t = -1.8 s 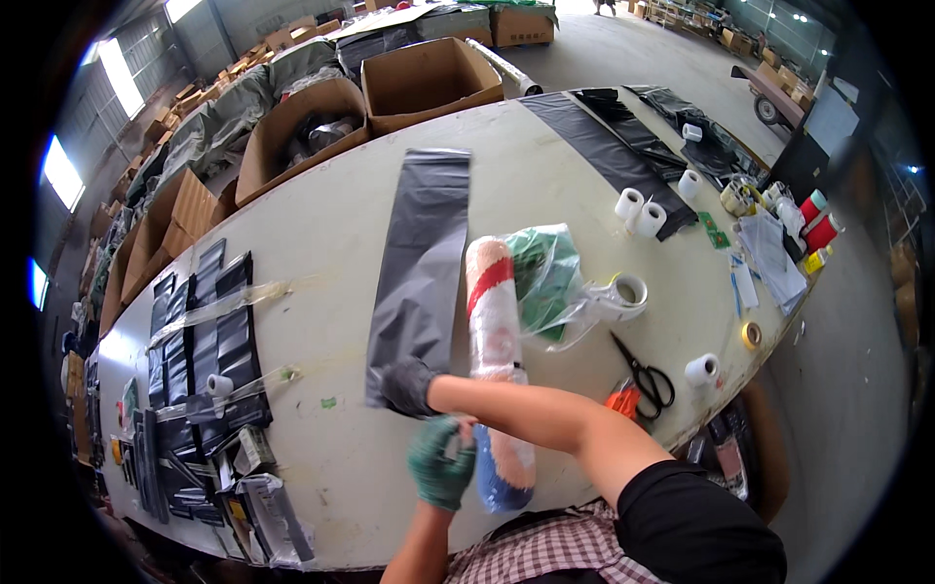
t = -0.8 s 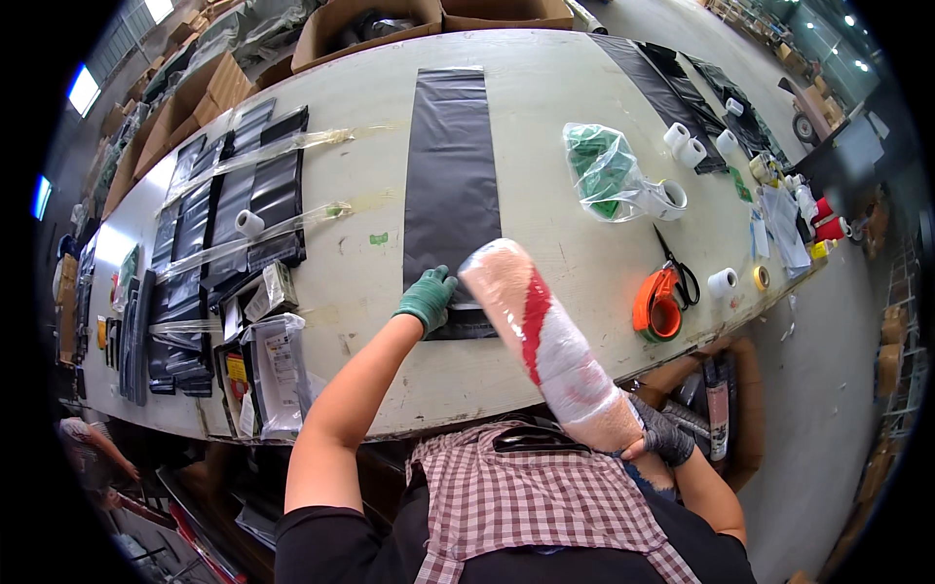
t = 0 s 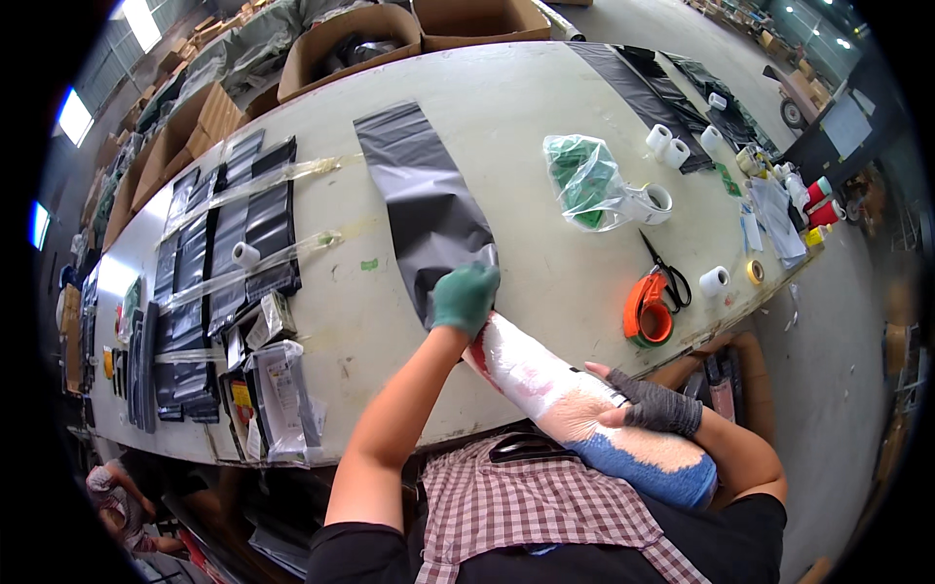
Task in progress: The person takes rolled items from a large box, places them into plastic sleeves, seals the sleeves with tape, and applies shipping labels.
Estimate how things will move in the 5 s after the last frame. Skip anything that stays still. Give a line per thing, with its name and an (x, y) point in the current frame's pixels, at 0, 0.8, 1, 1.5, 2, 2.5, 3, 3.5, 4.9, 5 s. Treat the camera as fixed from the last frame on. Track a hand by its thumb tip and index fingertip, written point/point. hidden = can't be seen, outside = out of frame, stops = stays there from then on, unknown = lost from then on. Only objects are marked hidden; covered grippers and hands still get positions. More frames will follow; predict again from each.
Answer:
peach, red and blue rolled mat: (562, 401) (512, 286) (512, 286) hidden hidden hidden hidden hidden hidden hidden
gray plastic mailing sleeve: (427, 204) (400, 164) (426, 201) (443, 220) (441, 236) (441, 238) (435, 240) (440, 232) (453, 232) (449, 234)
left hand: (478, 285)/(480, 278) (424, 253)/(398, 233) (431, 327)/(430, 322) (442, 357)/(442, 357) (499, 362)/(497, 356) (517, 356)/(510, 348) (508, 390)/(506, 384) (426, 315)/(421, 294) (436, 285)/(414, 275) (437, 285)/(412, 273)
right hand: (604, 425)/(590, 369) (478, 220)/(480, 221) (494, 318)/(498, 322) (507, 344)/(513, 352) (507, 347)/(508, 357) (516, 338)/(518, 354) (513, 338)/(516, 358) (517, 325)/(483, 328) (511, 254)/(517, 250) (516, 246)/(521, 242)

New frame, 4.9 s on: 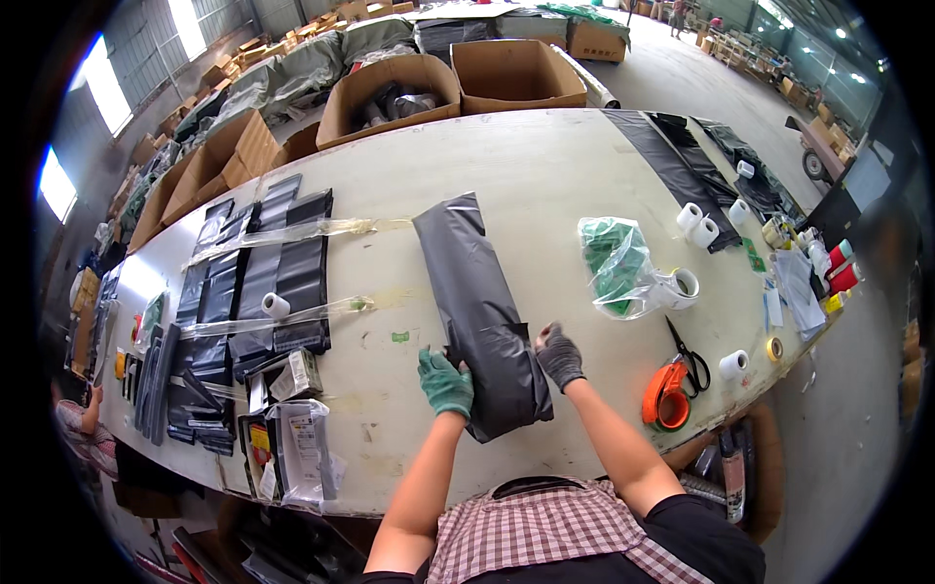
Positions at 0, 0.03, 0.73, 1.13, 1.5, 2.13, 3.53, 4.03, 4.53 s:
gray plastic mailing sleeve: (479, 314) (476, 317) (495, 334) (503, 358) (502, 358) (499, 363) (485, 375) (485, 375) (493, 373)
white shipping label: (305, 444) (305, 444) (305, 444) (305, 444) (305, 444) (305, 444) (476, 461) (512, 363) (495, 329)
left hand: (460, 364)/(439, 353) (461, 365)/(437, 352) (430, 430)/(423, 429) (314, 480)/(302, 465) (329, 478)/(306, 451) (301, 459)/(297, 461) (473, 464)/(476, 467) (427, 487)/(427, 490) (376, 570)/(375, 562)
right hand: (534, 337)/(541, 334) (540, 331)/(545, 327) (504, 374)/(523, 322) (516, 403)/(536, 357) (521, 404)/(539, 364) (521, 408)/(538, 368) (481, 461)/(469, 433) (565, 324)/(543, 329) (470, 371)/(478, 323)

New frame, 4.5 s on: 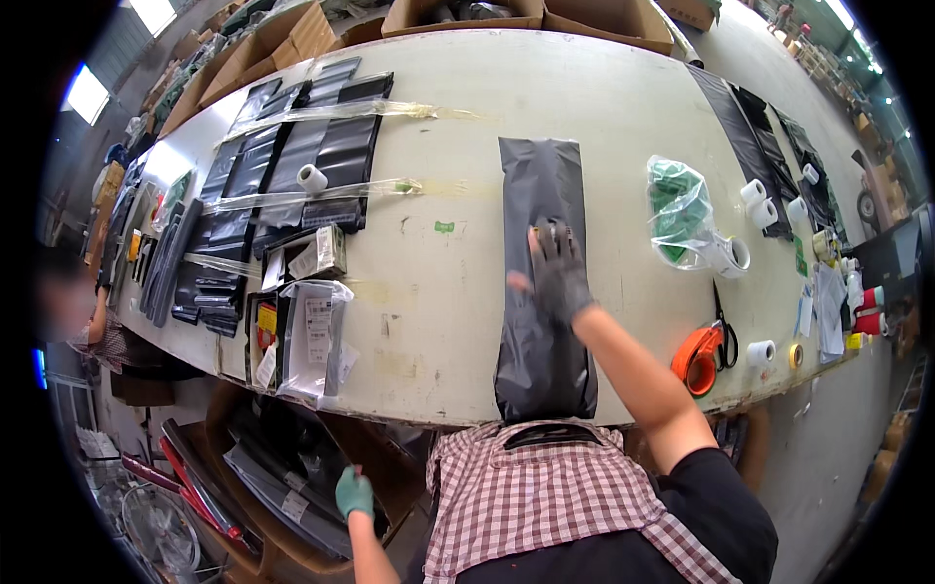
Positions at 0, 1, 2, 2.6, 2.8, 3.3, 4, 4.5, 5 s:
gray plastic mailing sleeve: (541, 285) (585, 323) (290, 505) stops
white shipping label: (549, 241) (606, 300) (293, 508) stops
left hand: (358, 477)/(358, 468) (590, 376)/(604, 381) (415, 420)/(431, 410) (426, 417)/(436, 408) (416, 416)/(428, 413) (412, 407)/(416, 400) (385, 402)/(392, 401) (413, 438)/(414, 434) (408, 461)/(409, 459)
right hand: (515, 277)/(536, 229) (660, 450)/(635, 436) (518, 389)/(508, 388) (396, 390)/(395, 390) (398, 391)/(394, 390) (411, 420)/(378, 412) (407, 420)/(394, 414) (417, 428)/(393, 423) (405, 428)/(387, 423)

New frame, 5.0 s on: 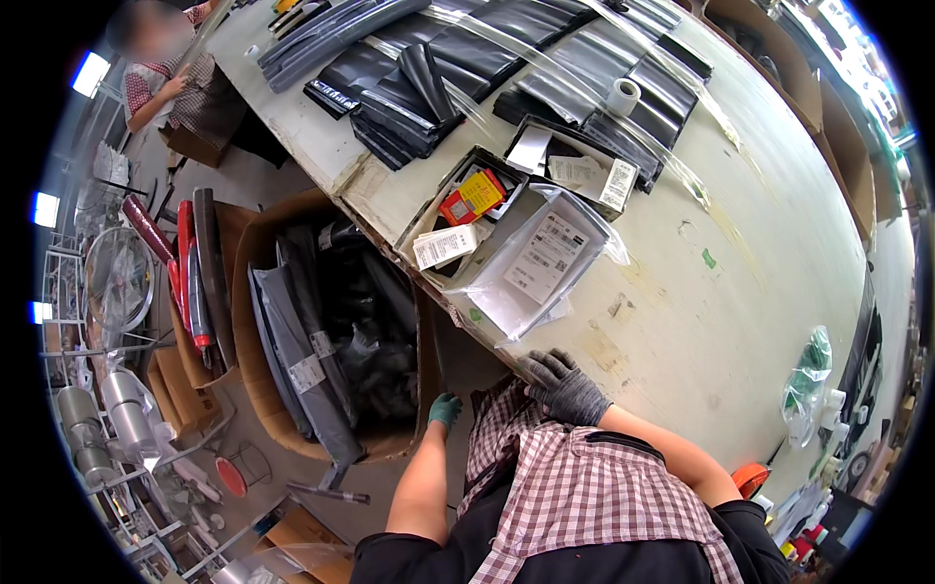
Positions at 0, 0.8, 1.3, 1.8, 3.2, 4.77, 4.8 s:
left hand: (459, 396)/(459, 393) (463, 400)/(461, 397) (462, 414)/(462, 411) (469, 391)/(468, 383) (588, 514)/(588, 506) (550, 514)/(547, 509) (549, 512)/(546, 507)
right hand: (540, 399)/(526, 384) outside outside outside (587, 511)/(584, 509) (623, 554)/(627, 547) (630, 561)/(630, 550)

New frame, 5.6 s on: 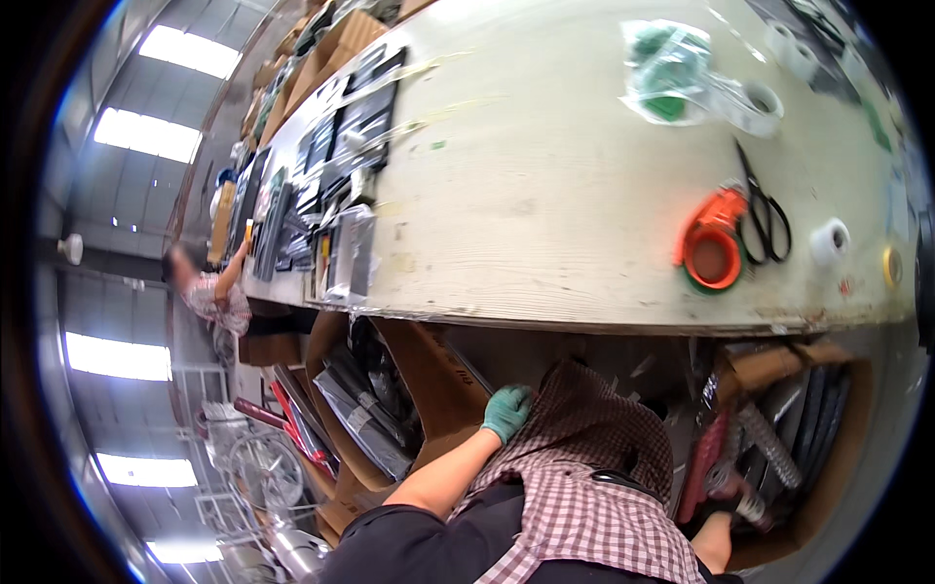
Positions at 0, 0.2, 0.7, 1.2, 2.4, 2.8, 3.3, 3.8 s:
red and cream rolled mat: (739, 496) (701, 511) (658, 489) (593, 450) (508, 161) (486, 157) stops
left hand: (528, 400)/(532, 393) (475, 352)/(481, 347) (429, 287)/(427, 282) (433, 292)/(431, 283) (341, 283)/(338, 277) (376, 281)/(374, 251) (374, 276)/(378, 253) (375, 269)/(376, 253)
right hand: (782, 422)/(779, 409) (774, 399)/(780, 382) (730, 362)/(763, 337) (694, 373)/(742, 350) (536, 251)/(545, 206) (521, 239)/(519, 206) (517, 233)/(519, 212) (516, 228)/(520, 209)

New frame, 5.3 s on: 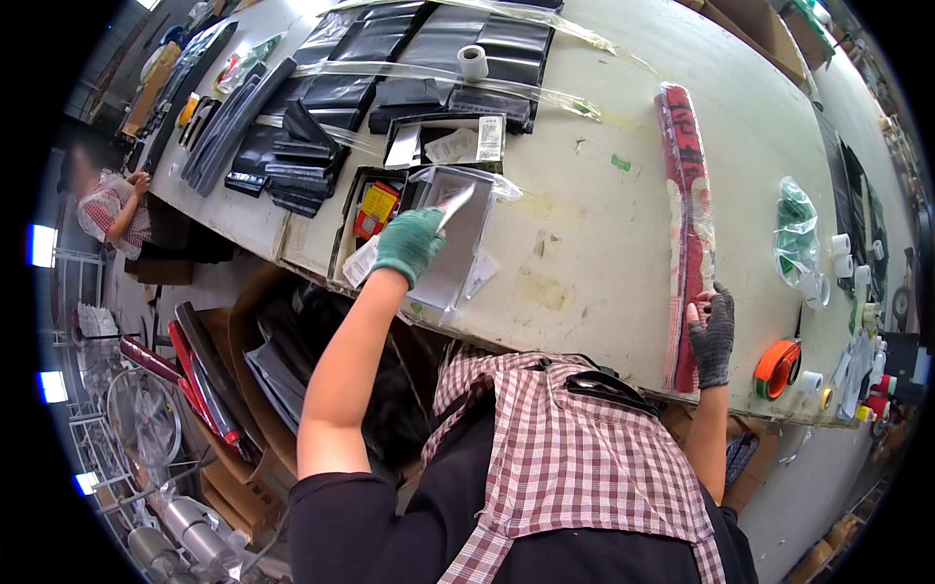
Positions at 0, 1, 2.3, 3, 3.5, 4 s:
stack of shipping labels: (453, 207) (575, 297) (590, 316) (596, 319) stops
left hand: (438, 229)/(443, 207) (562, 286)/(578, 291) (597, 311)/(593, 302) (604, 316)/(602, 306) (597, 314)/(601, 309) (583, 305)/(600, 309)
right hand: (691, 307)/(705, 293) (586, 320)/(601, 323) (612, 322)/(574, 315) stops

